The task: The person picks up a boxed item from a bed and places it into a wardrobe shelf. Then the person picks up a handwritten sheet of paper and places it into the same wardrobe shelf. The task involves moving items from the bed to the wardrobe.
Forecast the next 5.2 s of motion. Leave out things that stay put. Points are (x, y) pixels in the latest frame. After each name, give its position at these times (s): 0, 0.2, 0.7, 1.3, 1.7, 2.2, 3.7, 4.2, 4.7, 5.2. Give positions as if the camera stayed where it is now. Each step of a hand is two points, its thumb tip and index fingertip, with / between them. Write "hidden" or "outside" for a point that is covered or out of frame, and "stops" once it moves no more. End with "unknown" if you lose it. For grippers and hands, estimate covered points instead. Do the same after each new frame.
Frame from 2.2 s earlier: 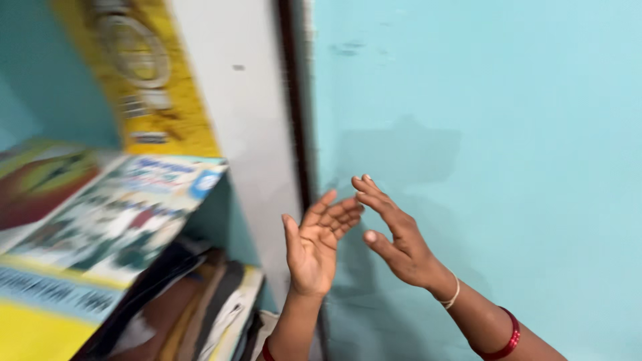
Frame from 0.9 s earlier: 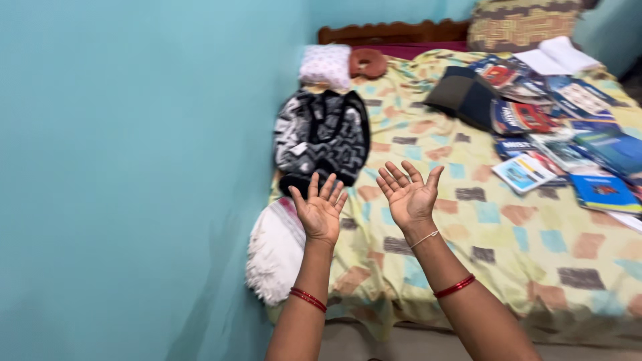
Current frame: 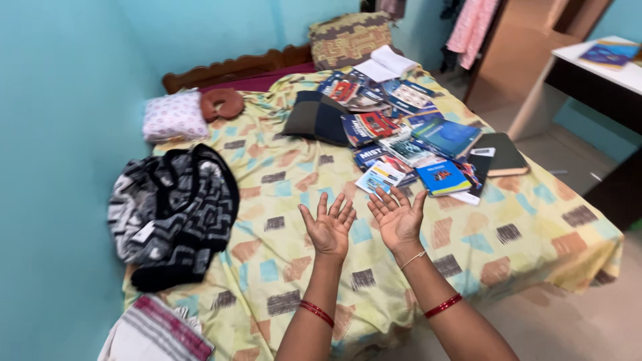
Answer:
left hand: (300, 207)/(327, 192) (321, 190)/(348, 179) (359, 166)/(385, 160) (422, 158)/(445, 154) (460, 158)/(479, 153) (446, 142)/(468, 136) (543, 141)/(548, 134) (568, 130)/(578, 124) (562, 109)/(570, 103) (551, 97)/(556, 91)
right hand: (427, 191)/(391, 189) (446, 178)/(411, 175) (473, 167)/(440, 164) (540, 159)/(497, 157) (591, 153)/(542, 151) (575, 137)/(532, 138) outside/(613, 127) outside outside/(631, 90) outside/(602, 80)

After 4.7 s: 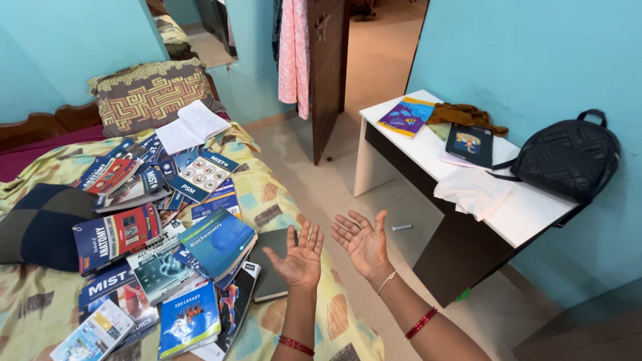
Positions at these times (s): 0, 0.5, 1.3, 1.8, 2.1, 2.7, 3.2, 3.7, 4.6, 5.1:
left hand: (262, 248)/(293, 224) (261, 222)/(288, 202) (295, 197)/(307, 180) (294, 184)/(303, 167) (275, 171)/(284, 156) (233, 160)/(246, 147) (209, 156)/(219, 143) (208, 137)/(214, 128) (187, 121)/(196, 115) (175, 115)/(185, 112)
right hand: (386, 211)/(348, 212) (366, 180)/(333, 187) (372, 148)/(342, 163) (374, 132)/(343, 148) (354, 118)/(328, 133) (306, 111)/(283, 125) (274, 104)/(253, 120) (263, 85)/(244, 101) (233, 76)/(219, 93) (219, 74)/(207, 91)

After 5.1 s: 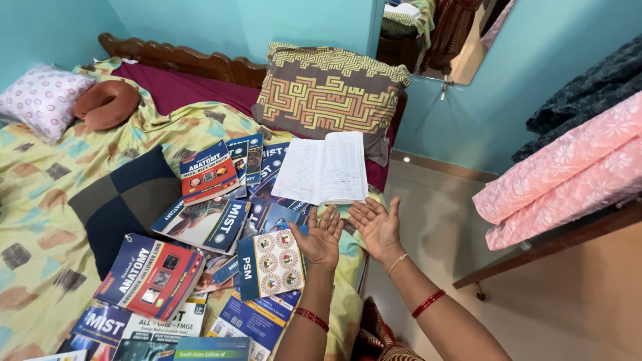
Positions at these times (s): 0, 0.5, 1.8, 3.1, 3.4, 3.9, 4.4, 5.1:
white handwritten lined notebook: (323, 170) (323, 170) (326, 173) (309, 169) (307, 169) (302, 153) (313, 170) (323, 184)
left hand: (288, 223)/(317, 205) (308, 189)/(328, 176) (306, 203)/(315, 203) (321, 206)/(315, 211) (314, 205)/(311, 206) (299, 174)/(298, 175) (284, 157)/(283, 155) (284, 167)/(283, 164)
right hand: (400, 198)/(365, 199) (398, 155)/(365, 165) (384, 171)/(368, 184) (336, 158)/(323, 174) (334, 159)/(323, 175) (321, 160)/(314, 168) (325, 161)/(328, 151) (345, 166)/(337, 163)

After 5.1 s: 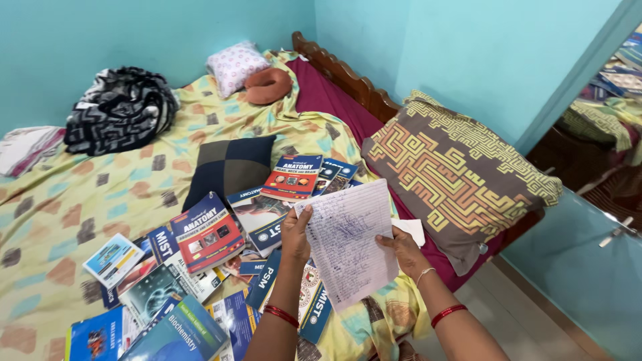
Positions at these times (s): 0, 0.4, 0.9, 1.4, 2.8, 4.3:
white handwritten lined notebook: (348, 242) (339, 247) (303, 275) (237, 335) outside outside
left hand: (309, 208)/(311, 205) (315, 244)/(313, 237) (280, 286)/(279, 280) (196, 352)/(202, 342) outside outside
right hand: (377, 238)/(374, 230) (371, 240)/(369, 228) (333, 260)/(328, 252) (263, 303)/(259, 300) outside outside

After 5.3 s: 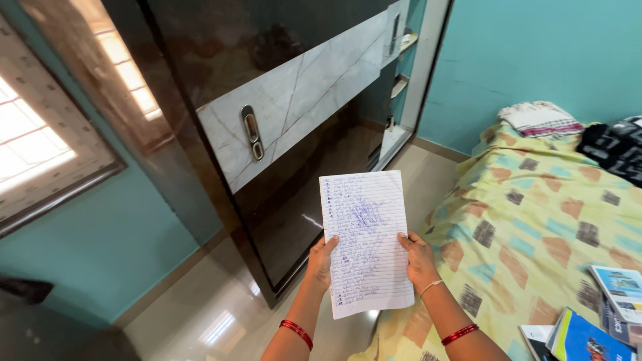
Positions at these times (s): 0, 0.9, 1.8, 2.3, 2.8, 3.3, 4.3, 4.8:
white handwritten lined notebook: (366, 242) (381, 203) (416, 175) (431, 152) (442, 134) (442, 110) (457, 79) (459, 74)
left hand: (337, 238)/(345, 233) (356, 189)/(365, 190) (396, 161)/(402, 163) (414, 139)/(420, 140) (428, 122)/(433, 126) (429, 99)/(434, 103) (448, 68)/(452, 71) (451, 65)/(452, 68)
right hand: (400, 235)/(396, 231) (415, 208)/(414, 205) (447, 179)/(444, 179) (460, 155)/(459, 154) (472, 137)/(470, 136) (467, 112)/(467, 112) (474, 79)/(477, 80) (471, 72)/(478, 72)

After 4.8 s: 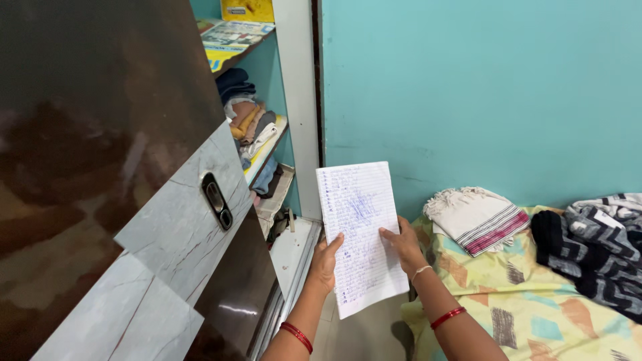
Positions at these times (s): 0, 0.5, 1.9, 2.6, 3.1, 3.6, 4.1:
white handwritten lined notebook: (362, 237) (330, 182) (319, 104) (324, 70) (315, 30) outside outside
left hand: (343, 236)/(347, 229) (331, 187)/(333, 180) (332, 114)/(328, 116) (332, 95)/(325, 99) (330, 76)/(319, 73) (295, 26)/(284, 22) (266, 1)/(254, 1)
right hand: (381, 229)/(391, 218) (336, 200)/(338, 190) (348, 122)/(345, 112) (349, 94)/(348, 88) (339, 63)/(339, 61) (309, 9)/outside outside

